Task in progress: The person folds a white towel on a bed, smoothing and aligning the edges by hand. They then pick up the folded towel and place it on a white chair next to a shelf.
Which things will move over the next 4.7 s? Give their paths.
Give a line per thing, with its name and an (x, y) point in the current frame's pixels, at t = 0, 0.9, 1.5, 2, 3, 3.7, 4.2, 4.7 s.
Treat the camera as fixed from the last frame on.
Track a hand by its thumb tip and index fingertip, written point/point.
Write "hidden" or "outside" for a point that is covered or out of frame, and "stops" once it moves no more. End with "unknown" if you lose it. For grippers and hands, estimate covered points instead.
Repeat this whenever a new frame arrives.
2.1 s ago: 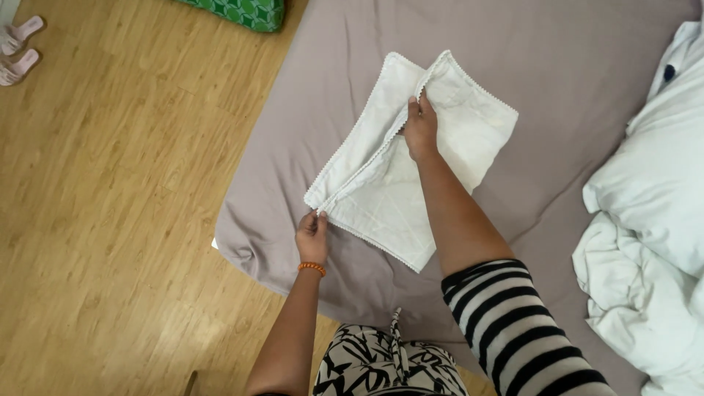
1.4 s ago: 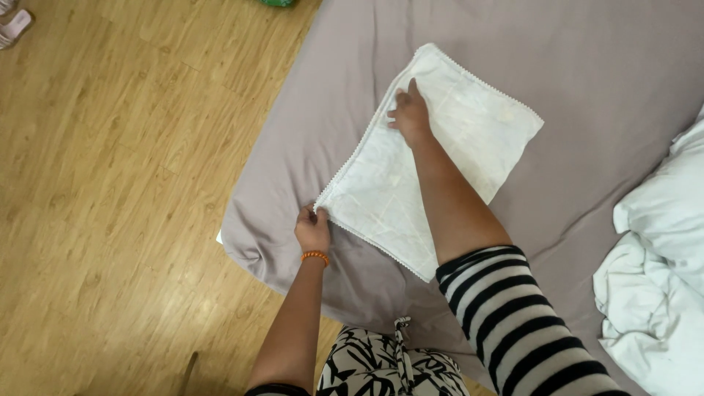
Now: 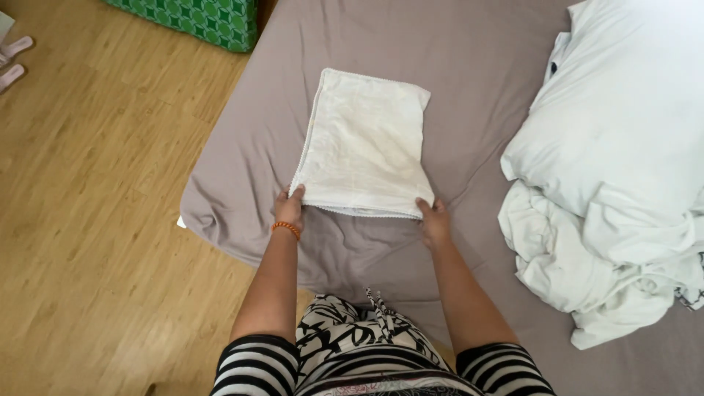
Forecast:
white towel: (364, 144) (386, 179) (393, 187) (397, 170) (392, 162) (384, 163) stops
left hand: (301, 186)/(298, 182) (341, 237)/(343, 239) (356, 256)/(356, 255) (373, 205)/(376, 208) (363, 230)/(354, 236) (381, 213)/(372, 190) (384, 182)/(373, 153) (374, 140)/(354, 119)
right hand: (419, 199)/(422, 196) (449, 259)/(458, 246) (476, 258)/(471, 249) (468, 204)/(454, 198) (474, 231)/(467, 224) (411, 208)/(413, 186) (381, 168)/(385, 148) (410, 130)/(424, 114)

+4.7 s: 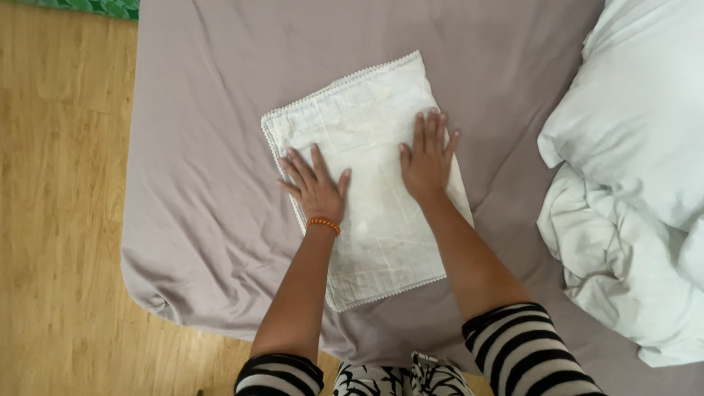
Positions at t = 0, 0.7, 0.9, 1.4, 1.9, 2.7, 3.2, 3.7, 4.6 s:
white towel: (368, 181) (368, 181) (368, 181) (368, 181) (368, 181) (390, 212) (387, 212) (382, 196) (385, 183)
left hand: (351, 170)/(315, 144) (374, 146)/(348, 103) (375, 146)/(350, 105) (400, 261)/(379, 229) (386, 311)/(373, 276) (377, 335)/(380, 307) (359, 326)/(360, 316) (338, 290)/(333, 281) (346, 245)/(345, 231)
right hand: (402, 143)/(419, 113) (382, 102)/(395, 68) (401, 108)/(422, 77) (425, 254)/(431, 226) (475, 260)/(485, 242) (488, 297)/(492, 290) (497, 292)/(501, 274) (483, 234)/(480, 229) (465, 202)/(471, 190)

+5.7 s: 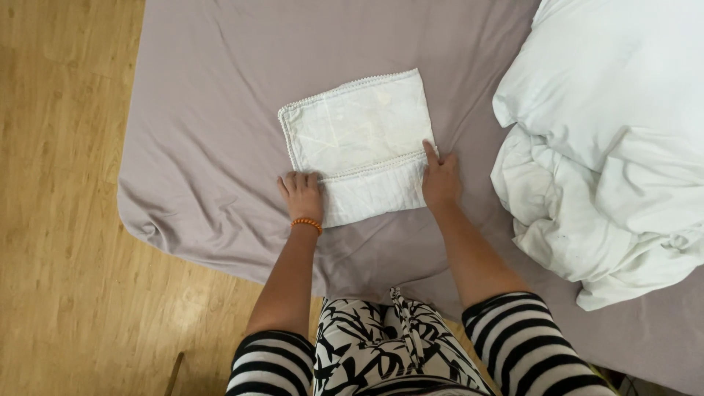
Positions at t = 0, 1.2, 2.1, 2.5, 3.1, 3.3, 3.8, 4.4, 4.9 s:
white towel: (360, 148) (362, 156) (362, 156) (370, 186) (374, 216) (372, 215) (379, 212) (381, 191) (377, 186)
left hand: (319, 185)/(316, 176) (368, 218)/(356, 183) (329, 253)/(336, 225) (335, 281)/(341, 256) (332, 308)/(341, 293) (326, 297)/(322, 285) (309, 228)/(303, 220) (305, 177)/(293, 170) (318, 190)/(296, 179)
right hand: (427, 170)/(426, 147) (378, 204)/(378, 176) (440, 236)/(418, 211) (449, 261)/(421, 245) (449, 277)/(427, 271) (450, 260)/(433, 249) (441, 204)/(440, 189) (440, 152)/(443, 143) (441, 166)/(457, 146)

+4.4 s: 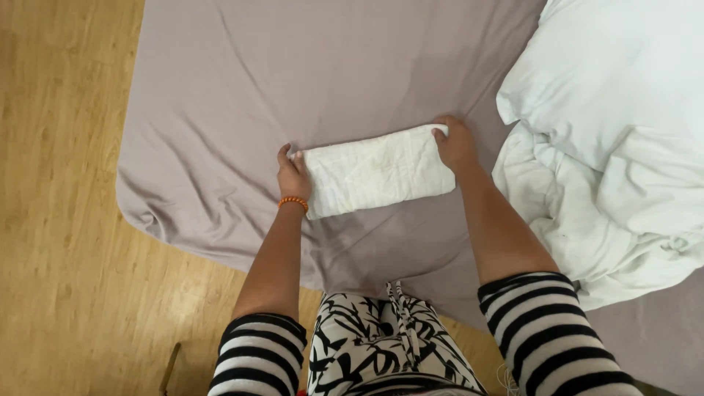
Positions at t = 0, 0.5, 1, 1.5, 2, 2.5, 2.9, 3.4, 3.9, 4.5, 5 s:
white towel: (375, 172) (371, 165) (373, 167) (373, 167) (373, 167) (376, 177) (379, 195) (365, 224) (315, 271) (220, 375) outside
left hand: (298, 152)/(287, 146) (312, 167)/(289, 155) (356, 183)/(353, 155) (364, 188)/(353, 158) (343, 180)/(327, 154) (330, 184)/(316, 188) (321, 199)/(313, 197) (294, 242)/(292, 231) (238, 315)/(239, 296) outside outside
right hand: (435, 130)/(438, 122) (436, 146)/(453, 125) (362, 179)/(358, 151) (377, 177)/(381, 148) (420, 167)/(444, 142) (433, 170)/(441, 167) (445, 184)/(444, 179) (441, 211)/(439, 199) (389, 240)/(388, 225) (273, 332)/(273, 316) (212, 387)/(212, 370)

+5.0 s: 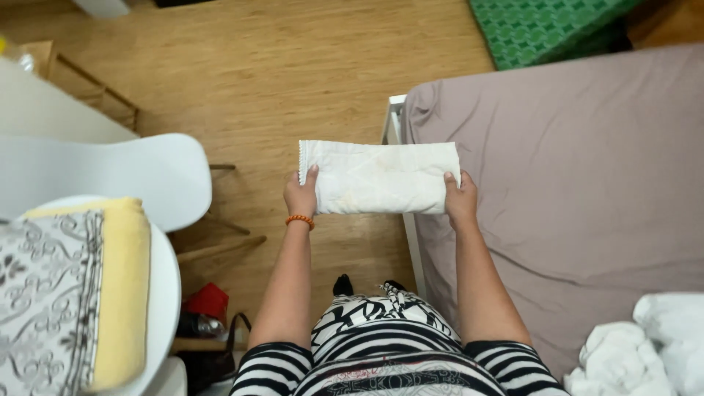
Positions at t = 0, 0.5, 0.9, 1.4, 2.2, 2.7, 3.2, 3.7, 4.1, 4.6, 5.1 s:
white towel: (381, 177) (338, 203) (306, 238) (263, 276) (201, 356) (182, 347) (178, 344) (126, 344) (92, 352) (54, 347) (8, 337)
left hand: (315, 166)/(309, 175) (271, 225)/(273, 234) (243, 285)/(246, 290) (195, 340)/(200, 341) outside outside outside outside outside outside outside
right hand: (447, 175)/(445, 173) (399, 170)/(396, 167) (355, 187)/(352, 186) (308, 217)/(306, 215) (231, 279)/(231, 278) (189, 266)/(188, 266) (175, 266)/(170, 265) (130, 263)/(131, 262) (100, 272)/(101, 270) (54, 271)/(52, 268) (2, 262)/(6, 260)

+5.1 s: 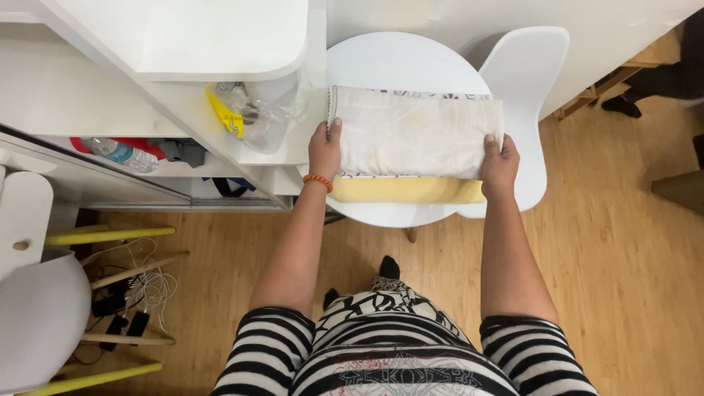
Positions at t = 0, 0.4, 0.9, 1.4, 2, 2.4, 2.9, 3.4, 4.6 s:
left hand: (338, 119)/(339, 129) (342, 107)/(341, 117) (347, 112)/(339, 115) (358, 113)/(337, 90) (402, 130)/(391, 98) (402, 135)/(384, 101) (394, 138)/(377, 102) (386, 160)/(370, 122) (356, 245)/(329, 210)
right hand: (490, 135)/(487, 131) (490, 119)/(487, 116) (493, 121)/(491, 120) (477, 122)/(498, 98) (404, 125)/(409, 99) (413, 128)/(424, 99) (421, 128)/(430, 102) (417, 148)/(429, 122) (365, 235)/(371, 204)

